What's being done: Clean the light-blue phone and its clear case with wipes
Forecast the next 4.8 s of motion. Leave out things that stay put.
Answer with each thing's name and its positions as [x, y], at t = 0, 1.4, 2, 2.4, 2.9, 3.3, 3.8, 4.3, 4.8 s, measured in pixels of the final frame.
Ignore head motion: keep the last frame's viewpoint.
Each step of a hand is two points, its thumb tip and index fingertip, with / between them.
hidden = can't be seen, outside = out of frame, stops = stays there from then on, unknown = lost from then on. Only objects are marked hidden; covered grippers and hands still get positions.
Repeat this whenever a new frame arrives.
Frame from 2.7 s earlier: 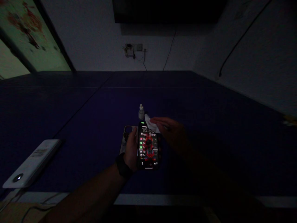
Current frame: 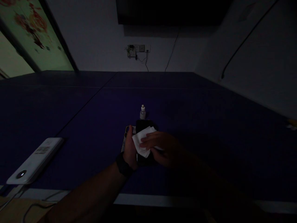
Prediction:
smartphone with black screen: [146, 142] [146, 142] [144, 140] [143, 140] [143, 140] [142, 139] stops
white folded wipe: [144, 141] [141, 141] [148, 128] [149, 128] [145, 135] [147, 133] [149, 125] [143, 137] [137, 150]
left hand: [134, 125]/[148, 129] [132, 125]/[147, 130] [129, 124]/[150, 125] [129, 124]/[150, 123] [129, 124]/[149, 123] [128, 123]/[149, 123] [128, 123]/[148, 122] [124, 125]/[146, 125] [125, 125]/[148, 128]
right hand: [150, 148]/[141, 147] [148, 149]/[139, 151] [153, 137]/[146, 137] [155, 138]/[147, 139] [154, 141]/[145, 142] [153, 139]/[145, 139] [153, 133]/[145, 129] [146, 151]/[136, 150] [145, 160]/[136, 161]

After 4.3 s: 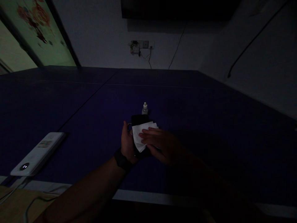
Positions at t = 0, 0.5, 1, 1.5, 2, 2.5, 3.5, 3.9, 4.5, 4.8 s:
white folded wipe: [144, 135] [138, 148] [149, 136] [144, 141] [149, 137] [149, 142] [151, 139] [145, 144] [143, 144] [144, 151]
right hand: [147, 149]/[138, 148] [146, 158]/[137, 158] [153, 145]/[147, 144] [153, 150]/[146, 150] [151, 154]/[144, 143] [154, 154]/[147, 150] [155, 149]/[148, 145] [152, 151]/[145, 145] [152, 150]/[141, 145] [155, 155]/[142, 150]

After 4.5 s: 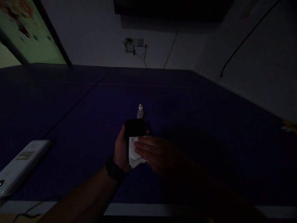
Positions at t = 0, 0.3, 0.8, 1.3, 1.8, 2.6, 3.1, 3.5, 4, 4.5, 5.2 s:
smartphone with black screen: [137, 142] [136, 141] [135, 140] [135, 139] [135, 140] [138, 141] [141, 144] [141, 143] [141, 145] [142, 145] [144, 147]
white folded wipe: [139, 151] [139, 160] [146, 149] [142, 157] [140, 158] [137, 163] [138, 166] [141, 158] [148, 145] [148, 140] [142, 156]
right hand: [148, 157]/[136, 152] [151, 164]/[137, 159] [153, 160]/[140, 154] [149, 184]/[137, 158] [147, 186]/[135, 155] [143, 202]/[129, 165] [142, 200]/[129, 161] [143, 191]/[133, 154] [150, 163]/[142, 141] [151, 162]/[144, 140] [144, 195]/[131, 153]

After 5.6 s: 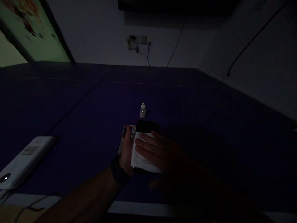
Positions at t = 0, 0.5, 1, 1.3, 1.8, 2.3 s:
smartphone with black screen: [147, 147] [147, 149] [148, 150] [149, 152] [149, 155] [146, 149]
white folded wipe: [147, 152] [150, 142] [152, 133] [151, 140] [153, 134] [154, 132]
left hand: [132, 126]/[151, 130] [132, 126]/[152, 132] [134, 126]/[153, 128] [136, 127]/[155, 129] [138, 126]/[158, 128] [132, 125]/[156, 126]
right hand: [150, 191]/[138, 145] [148, 179]/[140, 138] [147, 159]/[145, 127] [148, 163]/[143, 132] [151, 159]/[146, 131] [155, 150]/[150, 127]

